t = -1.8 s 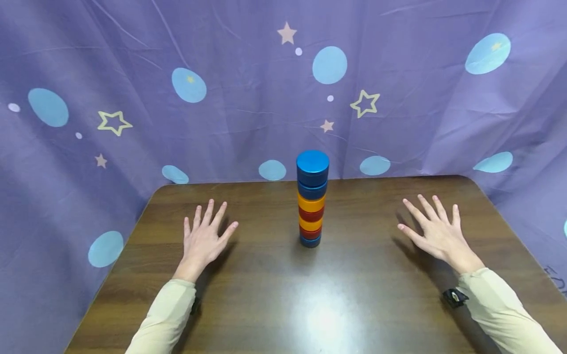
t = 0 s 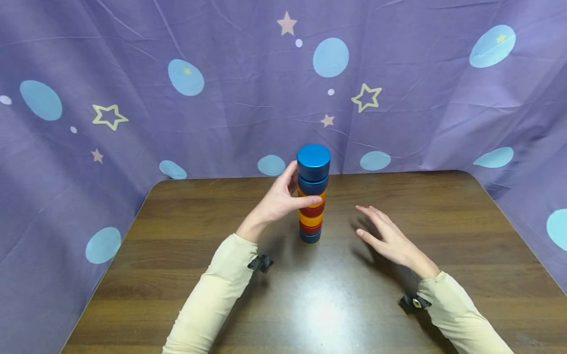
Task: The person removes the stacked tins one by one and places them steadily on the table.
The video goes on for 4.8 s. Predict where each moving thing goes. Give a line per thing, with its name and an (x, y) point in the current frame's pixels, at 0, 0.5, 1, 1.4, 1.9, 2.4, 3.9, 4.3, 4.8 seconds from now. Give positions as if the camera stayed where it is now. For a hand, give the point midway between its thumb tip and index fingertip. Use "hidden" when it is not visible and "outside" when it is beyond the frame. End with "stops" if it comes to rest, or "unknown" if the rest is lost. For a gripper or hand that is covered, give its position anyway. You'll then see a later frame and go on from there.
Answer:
round blue metal tin: (314, 161) (314, 161) (314, 161) (314, 161) (314, 161) (312, 161) (346, 159) (346, 163) (346, 178)
right hand: (351, 219) (348, 220) (337, 201) (329, 174) (323, 158) (308, 157) (342, 155) (341, 160) (339, 174)

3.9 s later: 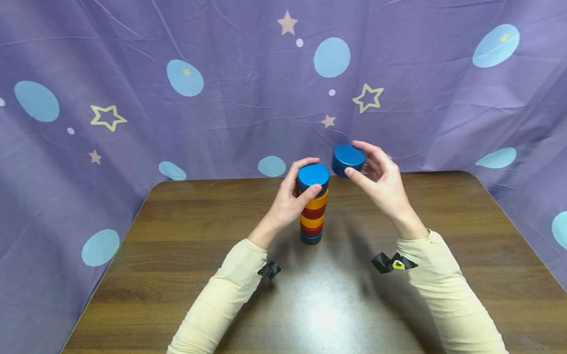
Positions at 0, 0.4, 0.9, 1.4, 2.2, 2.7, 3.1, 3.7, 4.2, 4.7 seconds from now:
round blue metal tin: (348, 160) (348, 164) (347, 179) (348, 183) (349, 186) (350, 187) (345, 182) stops
right hand: (344, 156) (342, 161) (341, 175) (342, 180) (344, 183) (344, 183) (341, 179) (340, 177) (346, 176) (347, 174)

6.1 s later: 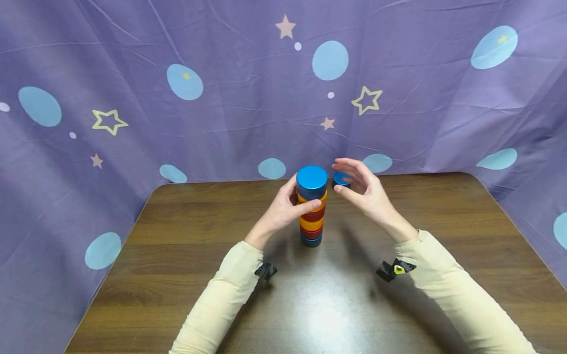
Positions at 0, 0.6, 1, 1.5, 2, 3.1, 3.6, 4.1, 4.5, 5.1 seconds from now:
round blue metal tin: (312, 183) (312, 183) (311, 182) (314, 183) (324, 180) (349, 185) (360, 189) (366, 190) (367, 187) (366, 183)
right hand: (330, 174) (314, 179) (308, 179) (309, 177) (321, 174) (346, 181) (357, 185) (363, 186) (363, 183) (362, 180)

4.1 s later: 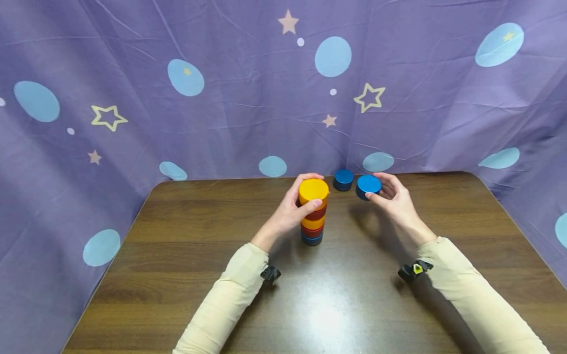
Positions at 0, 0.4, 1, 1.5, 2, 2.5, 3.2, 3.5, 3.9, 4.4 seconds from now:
round blue metal tin: (369, 188) (369, 185) (368, 181) (364, 181) stops
left hand: (316, 189) (316, 188) (316, 188) (316, 188) (316, 188) (316, 188) (317, 191) (317, 192) (317, 194) (316, 200)
right hand: (365, 184) (365, 181) (363, 178) (361, 178) (360, 177) (363, 175) (369, 185) (364, 189) (353, 193) (346, 194)

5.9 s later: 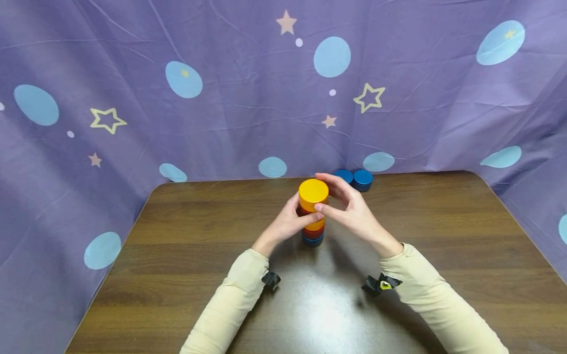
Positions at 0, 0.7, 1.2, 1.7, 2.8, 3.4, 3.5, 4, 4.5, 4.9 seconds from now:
round orange metal tin: (313, 195) (318, 191) (325, 189) (334, 190) (368, 189) (377, 194) (379, 192) (383, 190) (386, 186) (383, 182)
right hand: (310, 191) (313, 187) (322, 184) (330, 185) (363, 184) (371, 189) (373, 188) (379, 185) (383, 181) (380, 179)

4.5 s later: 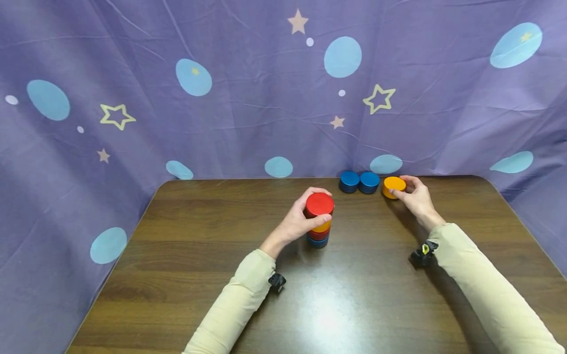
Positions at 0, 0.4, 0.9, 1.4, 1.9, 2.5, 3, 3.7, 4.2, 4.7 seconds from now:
round red metal tin: (320, 206) (320, 206) (320, 206) (320, 206) (320, 206) (320, 206) (320, 206) (321, 207) (323, 206) (339, 199)
right hand: (390, 183) (388, 181) (385, 179) (393, 180) (393, 189) (366, 205) (341, 203) (315, 203) (316, 203) (332, 196)

